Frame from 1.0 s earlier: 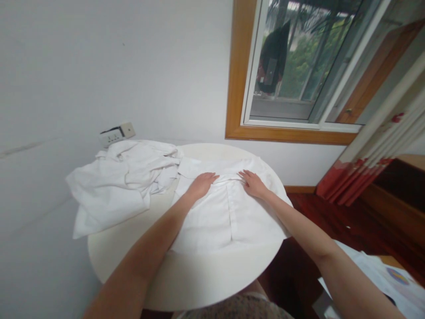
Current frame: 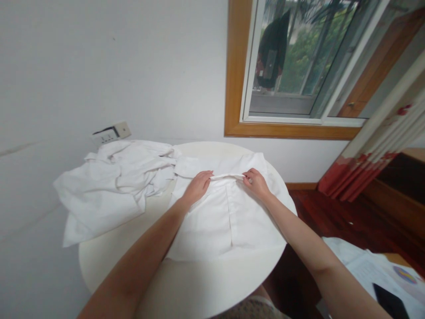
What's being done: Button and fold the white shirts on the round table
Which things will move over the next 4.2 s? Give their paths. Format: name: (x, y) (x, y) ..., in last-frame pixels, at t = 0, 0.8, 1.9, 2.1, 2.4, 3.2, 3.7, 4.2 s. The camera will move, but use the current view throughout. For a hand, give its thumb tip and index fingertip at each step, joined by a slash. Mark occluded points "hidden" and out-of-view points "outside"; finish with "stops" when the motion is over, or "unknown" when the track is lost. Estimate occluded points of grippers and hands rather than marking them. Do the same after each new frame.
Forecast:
white shirt: (227, 207) (227, 209) (228, 210) (227, 211) (229, 211) (228, 206) (229, 207) (230, 197)
left hand: (209, 179)/(215, 176) (219, 186)/(222, 179) (210, 169)/(203, 164) (206, 167)/(198, 164) (205, 168)/(198, 164) (210, 225)/(220, 213) (193, 252)/(205, 229) (198, 231)/(209, 216)
right hand: (243, 177)/(241, 177) (232, 185)/(229, 178) (238, 165)/(239, 161) (241, 165)/(243, 160) (248, 165)/(253, 162) (252, 220)/(245, 204) (245, 237)/(234, 220) (247, 228)/(238, 214)

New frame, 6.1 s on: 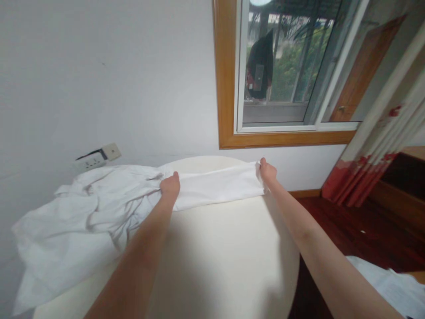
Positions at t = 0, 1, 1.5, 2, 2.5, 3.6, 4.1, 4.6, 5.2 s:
left hand: (177, 179)/(176, 177) (173, 184)/(173, 183) (173, 184)/(173, 183) (172, 185)/(172, 183) (174, 184)/(175, 179) (191, 189)/(186, 184) (190, 190)/(186, 185) (214, 193)/(210, 187) unknown
right hand: (263, 165)/(263, 164) (264, 174)/(264, 176) (267, 179)/(271, 182) (245, 175)/(246, 171) (227, 185)/(231, 178) (241, 180)/(245, 175) (259, 179)/(261, 178) (250, 179)/(244, 170) (235, 193)/(235, 185)

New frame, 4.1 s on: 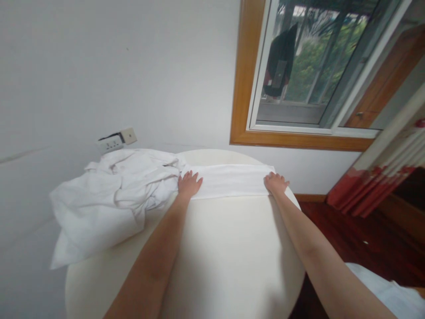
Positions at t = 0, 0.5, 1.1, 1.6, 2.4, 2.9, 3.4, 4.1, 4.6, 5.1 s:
white shirt: (232, 181) (233, 181) (232, 181) (234, 181) (234, 182) (240, 189) (246, 197) (252, 177) (254, 168) (256, 171)
left hand: (201, 179)/(197, 174) (225, 185)/(221, 179) unknown
right hand: (269, 177)/(271, 176) (261, 175)/(256, 166) (246, 187)/(245, 180) (263, 179)/(265, 175) (258, 180)/(256, 174) (260, 196)/(263, 187) (256, 233)/(249, 216) unknown

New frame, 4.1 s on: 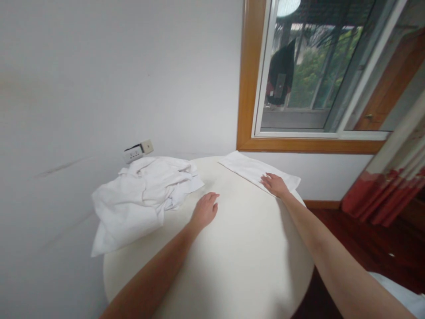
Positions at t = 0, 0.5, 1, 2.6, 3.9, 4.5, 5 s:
white collared shirt: (143, 194) (143, 194) (144, 195) (196, 205) (200, 213) (217, 234) (230, 240)
left hand: (216, 204)/(219, 196) (216, 204)/(220, 197) (202, 187)/(201, 176) (263, 221)/(278, 209) (215, 232)/(215, 226) (189, 202)/(185, 188) (195, 196)/(193, 186)

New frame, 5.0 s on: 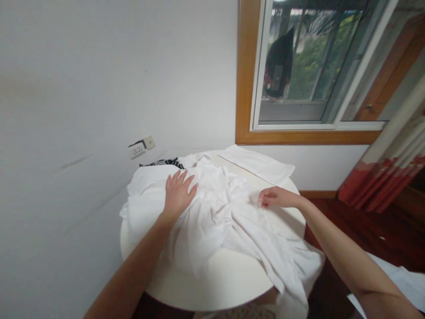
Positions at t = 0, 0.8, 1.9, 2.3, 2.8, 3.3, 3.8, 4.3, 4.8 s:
white collared shirt: (229, 222) (236, 229) (231, 238) (225, 235) (228, 232) (230, 233) (232, 229) stops
crumpled white garment: (149, 182) (149, 182) (149, 182) (159, 156) (144, 179) stops
left hand: (196, 185)/(195, 176) (215, 196)/(212, 195) (199, 181)/(204, 174) (162, 139)/(160, 130) (170, 171)/(167, 164) (223, 188)/(219, 179) (206, 179)/(209, 174) (204, 180)/(207, 177) (216, 180)/(217, 181)
right hand: (262, 202)/(261, 206) (277, 184)/(280, 185) (249, 198)/(252, 196) (248, 185)/(244, 179) (247, 184)/(245, 170) (250, 181)/(250, 165) (262, 179)/(253, 168) (251, 178)/(256, 163) (253, 187)/(247, 177)

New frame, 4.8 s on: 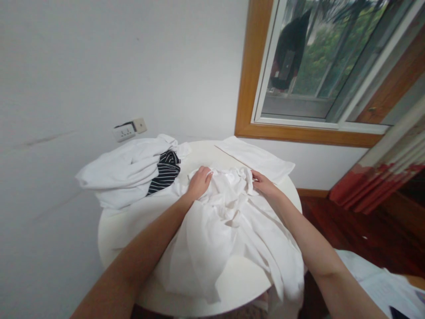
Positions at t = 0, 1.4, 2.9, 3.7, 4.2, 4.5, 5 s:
white collared shirt: (224, 229) (235, 232) (218, 223) (221, 225) stops
left hand: (211, 173)/(212, 174) (222, 174)/(222, 175) (202, 169)/(203, 169) (219, 177)/(222, 179) (211, 184)/(214, 181) (211, 172)/(211, 172) (223, 176)/(224, 178)
right hand: (250, 184)/(244, 173) (279, 174)/(289, 181) (236, 170)/(236, 172) (239, 171)/(238, 169) stops

